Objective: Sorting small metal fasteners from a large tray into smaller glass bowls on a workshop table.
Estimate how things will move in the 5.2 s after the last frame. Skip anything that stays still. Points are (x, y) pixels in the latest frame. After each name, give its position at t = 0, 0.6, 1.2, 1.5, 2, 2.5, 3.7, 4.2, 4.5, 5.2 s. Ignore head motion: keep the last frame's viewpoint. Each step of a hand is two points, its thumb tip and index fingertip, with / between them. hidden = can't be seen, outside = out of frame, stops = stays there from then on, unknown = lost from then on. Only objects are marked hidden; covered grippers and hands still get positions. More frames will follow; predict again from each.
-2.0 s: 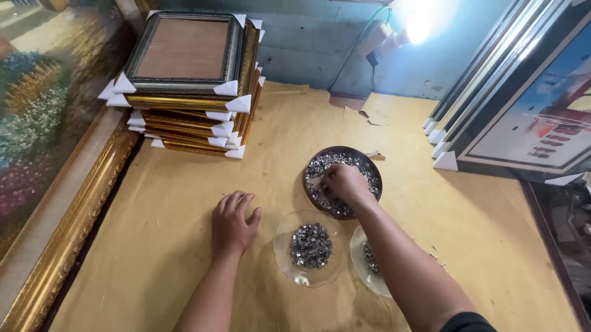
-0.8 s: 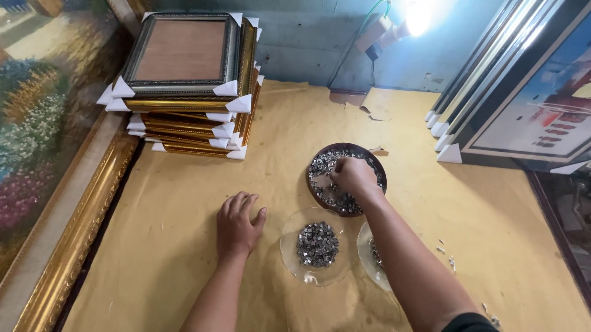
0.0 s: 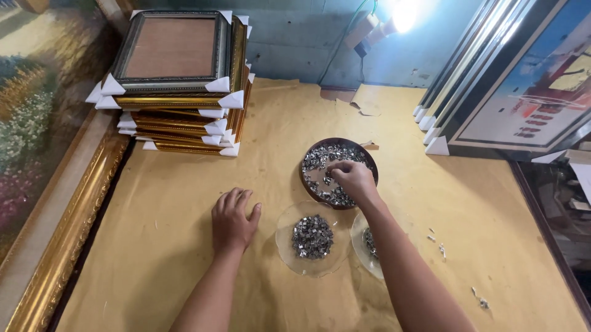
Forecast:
small metal fasteners: (328, 172) (347, 180) hidden hidden hidden hidden hidden hidden (329, 162) (339, 167)
right hand: (328, 174)/(327, 169) (345, 186)/(340, 182) (337, 180)/(330, 178) (327, 186)/(322, 182) (334, 172)/(330, 172) (335, 169)/(326, 173) (310, 171)/(310, 171) (310, 172)/(309, 172) (325, 165)/(326, 165) (338, 172)/(339, 164)

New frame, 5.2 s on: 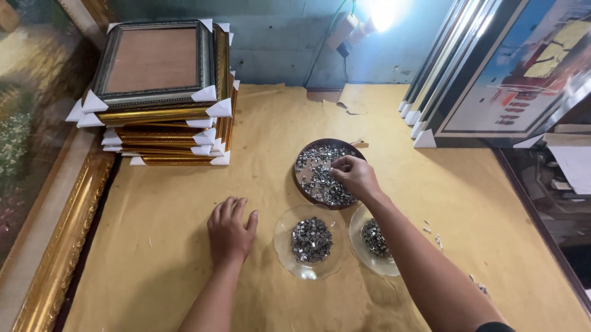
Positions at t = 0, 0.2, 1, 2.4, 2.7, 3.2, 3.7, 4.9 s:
right hand: (331, 174)/(332, 166) (329, 178)/(326, 172) (320, 191)/(322, 190) (326, 193)/(326, 191) (331, 180)/(331, 174) (325, 184)/(327, 185) (329, 189)/(325, 187) (328, 162)/(327, 160)

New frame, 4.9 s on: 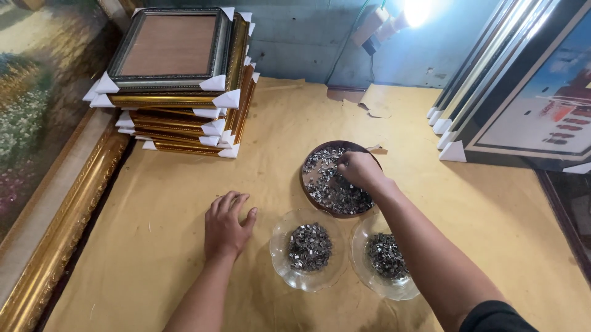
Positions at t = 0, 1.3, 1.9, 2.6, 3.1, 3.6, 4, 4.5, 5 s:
small metal fasteners: (340, 164) (339, 170) (336, 178) (340, 193) (338, 178) (345, 171) (345, 170) (344, 168) (333, 166)
right hand: (339, 165)/(338, 163) (336, 171)/(341, 169) (343, 184)/(338, 178) (352, 204)/(338, 185) (341, 185)/(337, 179) (343, 176)/(346, 174) (330, 189)/(332, 186) (345, 174)/(341, 168) (330, 188)/(332, 185)

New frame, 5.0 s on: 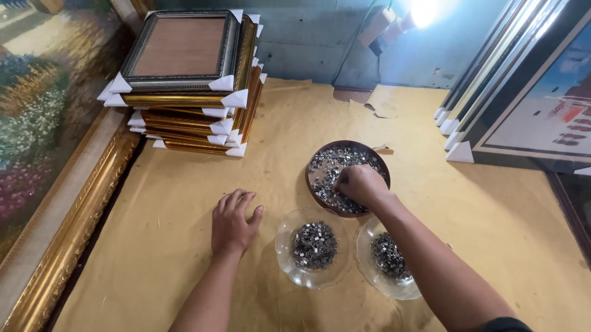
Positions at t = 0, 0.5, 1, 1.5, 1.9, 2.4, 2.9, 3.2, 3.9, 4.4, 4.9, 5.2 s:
small metal fasteners: (339, 166) (328, 164) (322, 162) (323, 170) (324, 174) hidden hidden hidden hidden hidden hidden hidden
left hand: (261, 209)/(254, 196) (261, 209)/(253, 196) (261, 210)/(254, 196) (260, 209)/(254, 196) (261, 208)/(254, 195) (259, 209)/(252, 196) (256, 213)/(252, 198) (258, 200)/(256, 196) (335, 196)/(339, 198) (338, 193)/(341, 191) (330, 183)/(331, 183) (339, 183)/(345, 182)
right hand: (336, 187)/(338, 185) (329, 168)/(329, 166) (319, 170)/(322, 170) (320, 177)/(325, 173) (333, 173)/(326, 165) (399, 204)/(384, 185) (496, 249)/(486, 244) (495, 253)/(490, 246) stops

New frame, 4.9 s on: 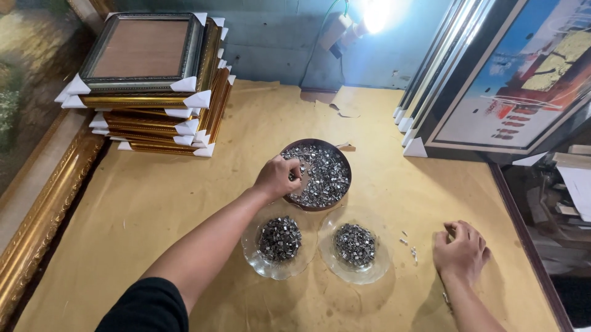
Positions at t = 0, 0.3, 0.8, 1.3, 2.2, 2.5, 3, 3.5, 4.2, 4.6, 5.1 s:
left hand: (296, 179)/(296, 179) (305, 179)/(310, 178) (307, 190)/(309, 186) (306, 185)/(307, 181) (307, 174)/(308, 163) (303, 178)/(304, 181) (293, 178)/(301, 180) (308, 176)/(308, 176) (352, 197)/(356, 189) (309, 191)/(317, 184) (322, 187)/(322, 182)

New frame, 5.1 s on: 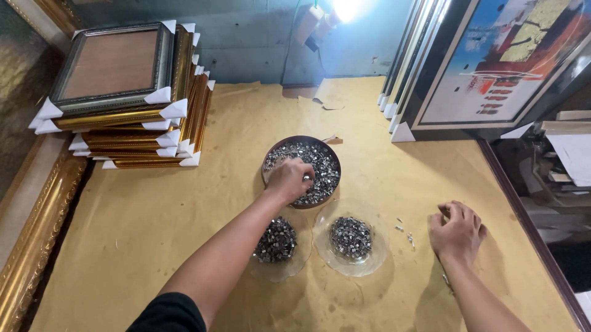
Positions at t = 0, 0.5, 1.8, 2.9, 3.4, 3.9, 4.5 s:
left hand: (312, 184)/(312, 179) (320, 192)/(321, 188) (310, 179)/(311, 182) (319, 189)/(321, 185) (313, 190)/(318, 189) (316, 183)/(315, 183) (316, 190)/(314, 191)

